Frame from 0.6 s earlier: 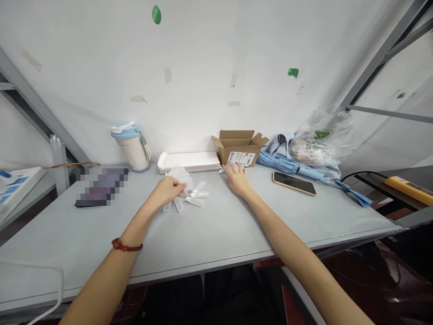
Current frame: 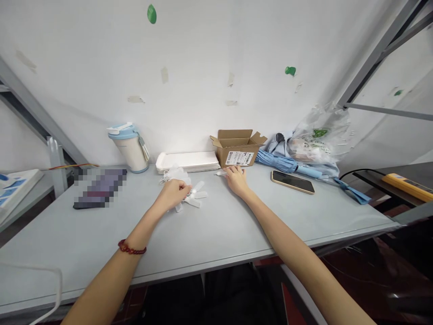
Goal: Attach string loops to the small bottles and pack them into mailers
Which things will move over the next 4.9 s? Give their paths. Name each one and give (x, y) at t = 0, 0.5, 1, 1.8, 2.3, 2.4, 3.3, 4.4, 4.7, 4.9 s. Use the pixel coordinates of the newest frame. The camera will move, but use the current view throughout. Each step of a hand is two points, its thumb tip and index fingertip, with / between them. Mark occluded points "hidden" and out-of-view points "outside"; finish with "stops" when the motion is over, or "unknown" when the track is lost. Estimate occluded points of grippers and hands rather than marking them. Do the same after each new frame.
small translucent bottle: hidden (226, 173) (213, 173) (211, 178) stops
left hand: (193, 186)/(188, 196) (193, 186)/(189, 194) (200, 182)/(198, 180) (200, 182)/(203, 186) (199, 183)/(203, 186) (200, 183)/(203, 186) (201, 184)/(203, 190) (204, 187)/(201, 198) (203, 187)/(201, 196) (203, 184)/(201, 194)
right hand: (227, 176)/(222, 171) (224, 173)/(222, 168) (216, 176)/(215, 174) (216, 177)/(214, 178) (217, 176)/(215, 179) (217, 176)/(215, 178) (216, 176)/(215, 179) (206, 188)/(211, 179) (207, 187)/(209, 178) (212, 176)/(212, 180)

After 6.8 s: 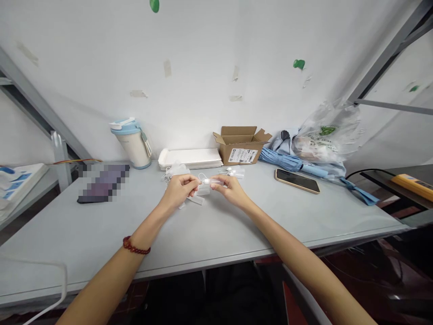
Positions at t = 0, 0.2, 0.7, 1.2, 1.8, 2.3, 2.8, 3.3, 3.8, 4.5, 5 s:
small translucent bottle: (212, 182) (212, 182) (200, 179) (186, 180) stops
small translucent bottle: hidden hidden hidden hidden hidden (238, 174) (237, 173) (214, 187) stops
left hand: (202, 182)/(200, 188) (201, 182)/(199, 188) (192, 181)/(188, 187) (186, 185)/(181, 193) (179, 179)/(172, 191) (182, 182)/(175, 193) (183, 182)/(177, 195) (192, 191)/(195, 191) (193, 187)/(192, 196) (193, 188)/(190, 200) (193, 188)/(190, 200)
right hand: (211, 184)/(206, 183) (210, 185)/(206, 183) (214, 181)/(211, 174) (236, 169)/(230, 168) (237, 171)/(232, 169) (234, 172)/(232, 175) (230, 171)/(226, 170) (217, 184)/(213, 184) stops

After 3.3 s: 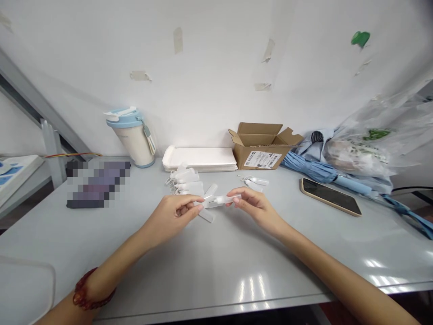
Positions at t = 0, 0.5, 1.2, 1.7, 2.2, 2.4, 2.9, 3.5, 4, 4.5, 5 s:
small translucent bottle: (227, 200) (226, 201) (225, 203) (225, 203) (222, 207) (222, 208) (222, 209) (223, 207) (220, 209) (193, 191) (192, 188)
left hand: (202, 207)/(205, 204) (203, 202)/(201, 212) (204, 203)/(199, 218) (203, 203)/(199, 217) (206, 205)/(203, 215) (207, 207)/(203, 217) (207, 207)/(203, 218) (205, 206)/(204, 217) (205, 207)/(203, 216) (182, 188)/(174, 200) (174, 191)/(165, 202)
right hand: (234, 199)/(228, 198) (234, 201)/(226, 199) (233, 203)/(225, 197) (233, 204)/(225, 199) (227, 209)/(219, 204) (227, 210)/(218, 205) (228, 209)/(219, 204) (231, 207)/(221, 202) (226, 211)/(218, 205) (252, 180)/(246, 176) (260, 180)/(252, 176)

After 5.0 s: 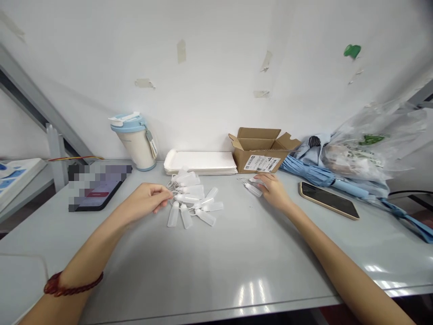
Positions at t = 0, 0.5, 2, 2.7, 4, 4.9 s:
small translucent bottle: (256, 181) (257, 181) (224, 211) (221, 214) (219, 218) (197, 189)
left hand: (176, 194)/(167, 205) (173, 192)/(167, 202) (206, 214)/(207, 220) (208, 215)/(210, 223) (209, 217)/(208, 225) (182, 189)/(180, 196)
right hand: (260, 184)/(252, 180) (260, 183)/(254, 180) (234, 215)/(221, 209) (237, 221)/(219, 214) (235, 225)/(219, 218) (244, 198)/(240, 186)

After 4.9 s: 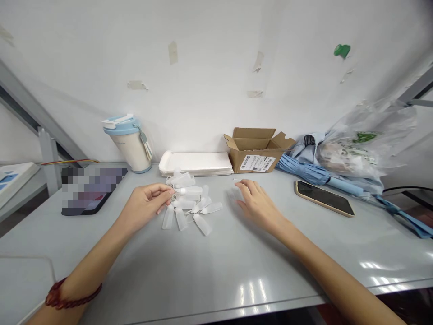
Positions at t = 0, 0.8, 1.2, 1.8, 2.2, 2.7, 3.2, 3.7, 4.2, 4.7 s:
small translucent bottle: hidden (248, 187) (246, 185) (222, 205) (220, 206) (220, 210) (220, 212) (217, 216) (216, 220) (216, 221)
left hand: (176, 191)/(174, 198) (172, 191)/(173, 192) (178, 195)/(179, 195) (196, 205)/(198, 206) (196, 209)/(200, 211) (198, 211)/(205, 212) (199, 211)/(205, 216) (199, 217)/(207, 224) (200, 221)/(204, 231) (202, 222)/(206, 231)
right hand: (240, 198)/(235, 186) (250, 192)/(246, 184) (246, 187)/(243, 182) (227, 205)/(220, 203) (226, 208)/(218, 206) (225, 212)/(217, 209) (224, 213)/(216, 211) (224, 216)/(215, 215) (224, 220)/(213, 217) (223, 221)/(212, 219)

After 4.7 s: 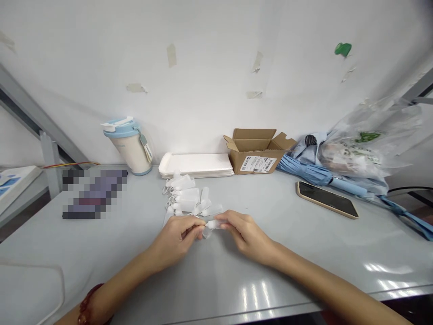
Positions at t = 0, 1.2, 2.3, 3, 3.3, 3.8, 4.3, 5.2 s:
small translucent bottle: (216, 224) (186, 190) (185, 198) (185, 198) hidden hidden hidden hidden
white bubble mailer: (196, 162) (196, 162) (193, 163) (182, 159) (190, 176) (223, 213) (229, 221) (247, 193)
left hand: (202, 225)/(206, 234) (173, 188)/(172, 196) (173, 191)/(176, 190) (159, 176)/(157, 171) (137, 166)/(157, 176) (193, 205)/(194, 209) (203, 224)/(197, 236) (179, 190)/(180, 190)
right hand: (223, 224)/(212, 222) (227, 223)/(216, 217) (221, 172)/(219, 172) (218, 161)/(216, 166) (237, 179)/(227, 183) (222, 219)/(211, 198) (215, 246)/(208, 202) (244, 198)/(238, 180)

